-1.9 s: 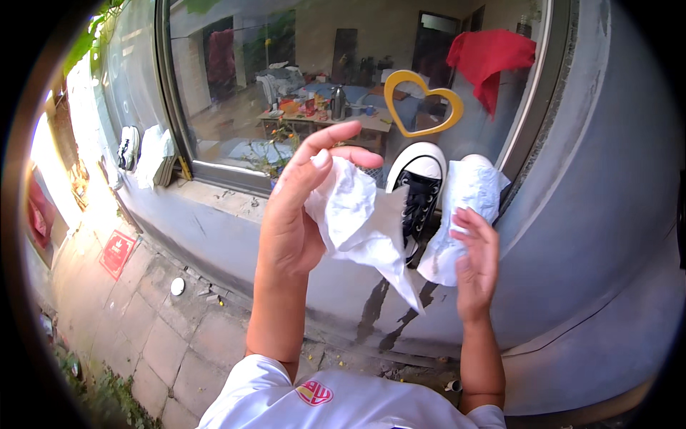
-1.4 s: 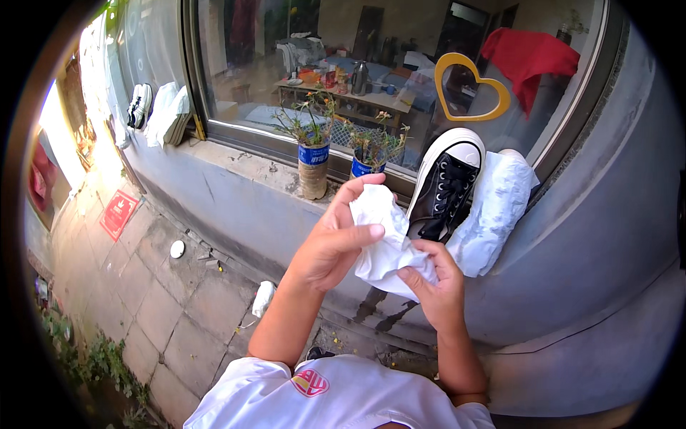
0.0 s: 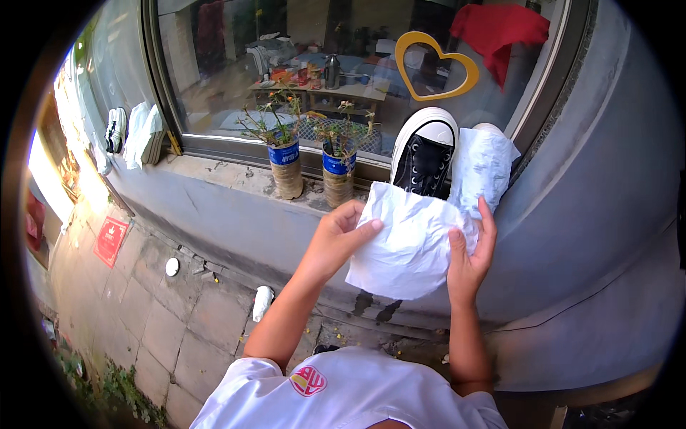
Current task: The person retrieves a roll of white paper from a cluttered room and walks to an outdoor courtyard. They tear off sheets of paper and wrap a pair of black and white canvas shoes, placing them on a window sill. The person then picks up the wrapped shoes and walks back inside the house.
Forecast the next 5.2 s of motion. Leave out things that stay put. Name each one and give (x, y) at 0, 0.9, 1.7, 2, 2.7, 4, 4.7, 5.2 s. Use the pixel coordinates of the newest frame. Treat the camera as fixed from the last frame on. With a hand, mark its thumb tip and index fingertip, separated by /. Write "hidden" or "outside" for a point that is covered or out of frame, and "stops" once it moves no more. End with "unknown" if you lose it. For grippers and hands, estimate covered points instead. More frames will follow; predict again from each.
white paper sheet: (409, 241) (429, 181) (420, 181) stops
left hand: (379, 218)/(379, 218) (401, 142)/(397, 120) (415, 157)/(401, 128) (419, 157)/(401, 124) (425, 160)/(401, 118) (421, 155)/(411, 119) (421, 154)/(412, 119) (421, 146)/(411, 117)
right hand: (454, 227)/(480, 204) (468, 145)/(481, 120) (444, 152)/(452, 131) (439, 154)/(467, 128) (439, 157)/(458, 138) stops

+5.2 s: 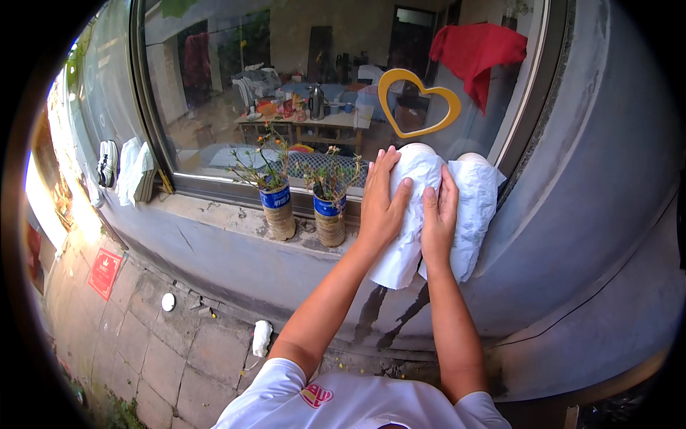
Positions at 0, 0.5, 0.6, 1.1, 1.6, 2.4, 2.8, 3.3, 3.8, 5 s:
left hand: (408, 183)/(397, 154) (417, 181)/(403, 148) (417, 181)/(403, 148) (411, 183)/(396, 148) (405, 237)/(390, 195) (404, 235)/(393, 199) (402, 235)/(390, 198) (404, 263)/(375, 217) (404, 258)/(376, 219) (390, 244)/(387, 204)
right hand: (428, 190)/(445, 169) (426, 184)/(442, 166) (426, 184)/(442, 166) (426, 189)/(448, 168) (420, 235)/(438, 211) (429, 238)/(435, 212) (428, 238)/(437, 211) (411, 258)/(429, 233) (411, 256)/(422, 234) (423, 274)/(441, 240)

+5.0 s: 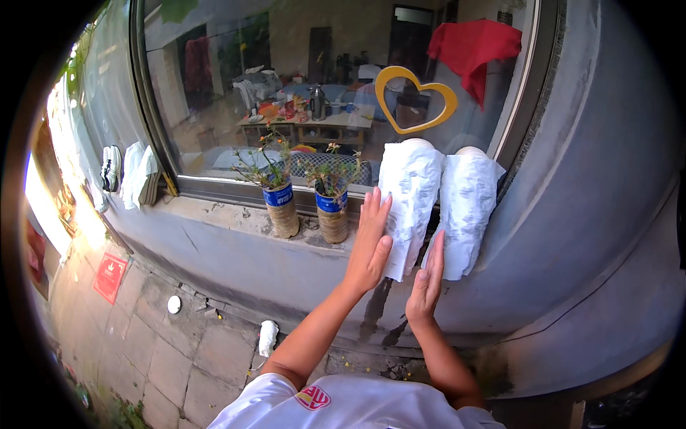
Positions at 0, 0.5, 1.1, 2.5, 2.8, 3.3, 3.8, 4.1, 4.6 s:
white paper sheet: (407, 207) (411, 206) (413, 206) (407, 213) (410, 207) (403, 207) (413, 211) (408, 223) (362, 313)
black and white canvas shoe: (408, 198) (408, 198) (408, 198) (408, 198) (408, 198) (404, 200) (414, 204) (408, 216) (360, 307)
paper-wrapped canvas shoe: (466, 211) (466, 211) (466, 211) (466, 211) (466, 211) (460, 212) (461, 211) (457, 210) (410, 294)
left hand: (391, 237)/(387, 198) (398, 204)/(398, 173) (403, 206)/(400, 173) (412, 185)/(415, 155) (399, 189)/(389, 154) (372, 202)/(384, 197) (383, 206)/(397, 205) (381, 219)/(395, 215) (334, 315)/(351, 311)
right hand: (424, 266)/(442, 233) (426, 216)/(436, 187) (428, 212)/(437, 185) (431, 186)/(438, 159) (449, 199)/(459, 169) (485, 222)/(488, 210) (478, 218)/(475, 207) (473, 220)/(474, 209) (430, 303)/(426, 283)

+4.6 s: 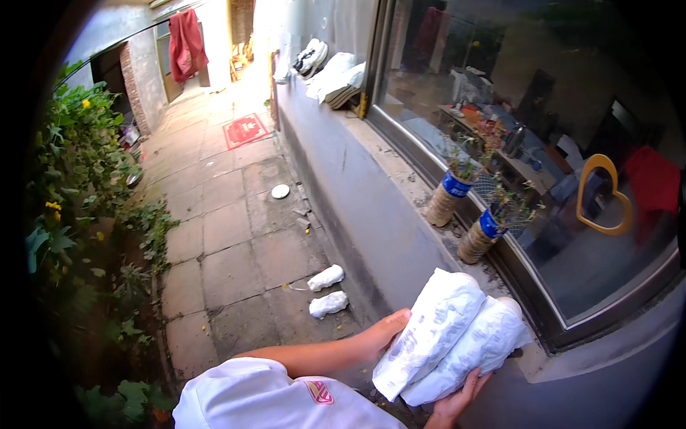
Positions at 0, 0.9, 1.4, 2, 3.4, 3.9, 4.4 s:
white paper sheet: (429, 329) (206, 218) (174, 186) (157, 157) (176, 102) (180, 92) (190, 83)
black and white canvas shoe: (432, 324) (204, 212) (172, 182) (156, 155) (176, 100) (180, 91) (190, 81)
paper-wrapped canvas shoe: (472, 351) (238, 211) (189, 165) (169, 142) (184, 95) (188, 85) (197, 78)
left hand: (409, 311)/(422, 320) (189, 213)/(204, 213) (160, 190)/(169, 187) (148, 160)/(155, 159) (170, 102)/(175, 103) (176, 92)/(180, 93) (186, 83)/(190, 83)
right hand: (479, 370)/(489, 354) (233, 210)/(245, 201) (187, 157)/(192, 155) (168, 134)/(171, 136) (183, 91)/(186, 92) (188, 80)/(191, 83) (197, 73)/(199, 76)

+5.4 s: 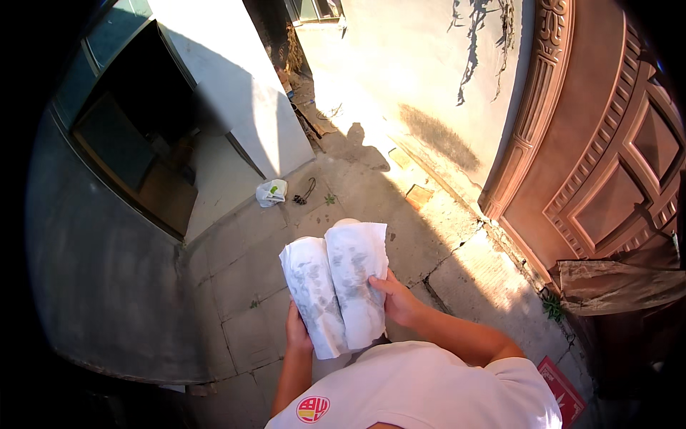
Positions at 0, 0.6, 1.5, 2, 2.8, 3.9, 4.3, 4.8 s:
white paper sheet: (313, 296) (340, 154) (373, 124) (398, 146) (421, 176) stops
black and white canvas shoe: (312, 291) (341, 152) (375, 123) (400, 145) (422, 175) stops
paper-wrapped canvas shoe: (358, 281) (369, 155) (391, 129) (427, 156) (434, 186) stops
left hand: (292, 297)/(309, 287) (325, 160)/(338, 162) (366, 127)/(373, 133) (390, 146)/(396, 154) (415, 175)/(419, 180) (417, 178)/(421, 182) (409, 173)/(412, 181) (357, 194)/(356, 196)
right hand: (370, 279)/(366, 265) (375, 158)/(379, 160) (393, 133)/(399, 140) (429, 161)/(433, 169) (436, 192)/(439, 196) (438, 195)/(438, 196) (436, 198)/(439, 204) (380, 221)/(381, 231)

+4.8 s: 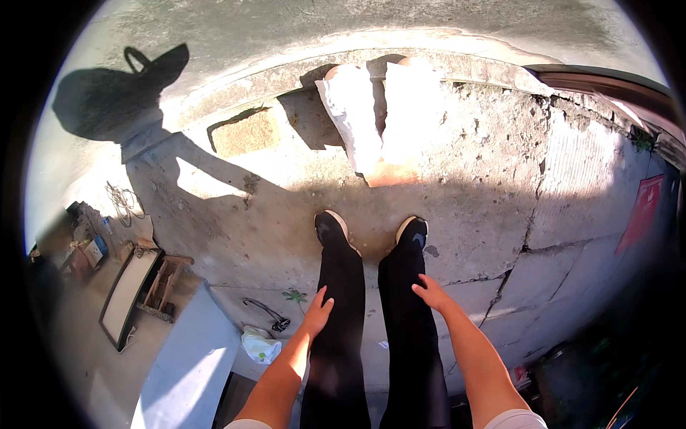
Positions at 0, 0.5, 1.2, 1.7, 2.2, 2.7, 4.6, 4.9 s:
left hand: (331, 299)/(326, 287) (343, 343)/(335, 324) (313, 390)/(302, 355) (382, 398)/(362, 372) (401, 406)/(398, 389) (570, 336)/(567, 330) (515, 402)/(515, 401) outside
right hand: (412, 284)/(420, 272) (406, 332)/(419, 312) (380, 386)/(409, 367) (395, 407)/(409, 386) (419, 411)/(419, 403) (480, 417)/(479, 408) (452, 421)/(451, 419) (465, 422)/(464, 420)

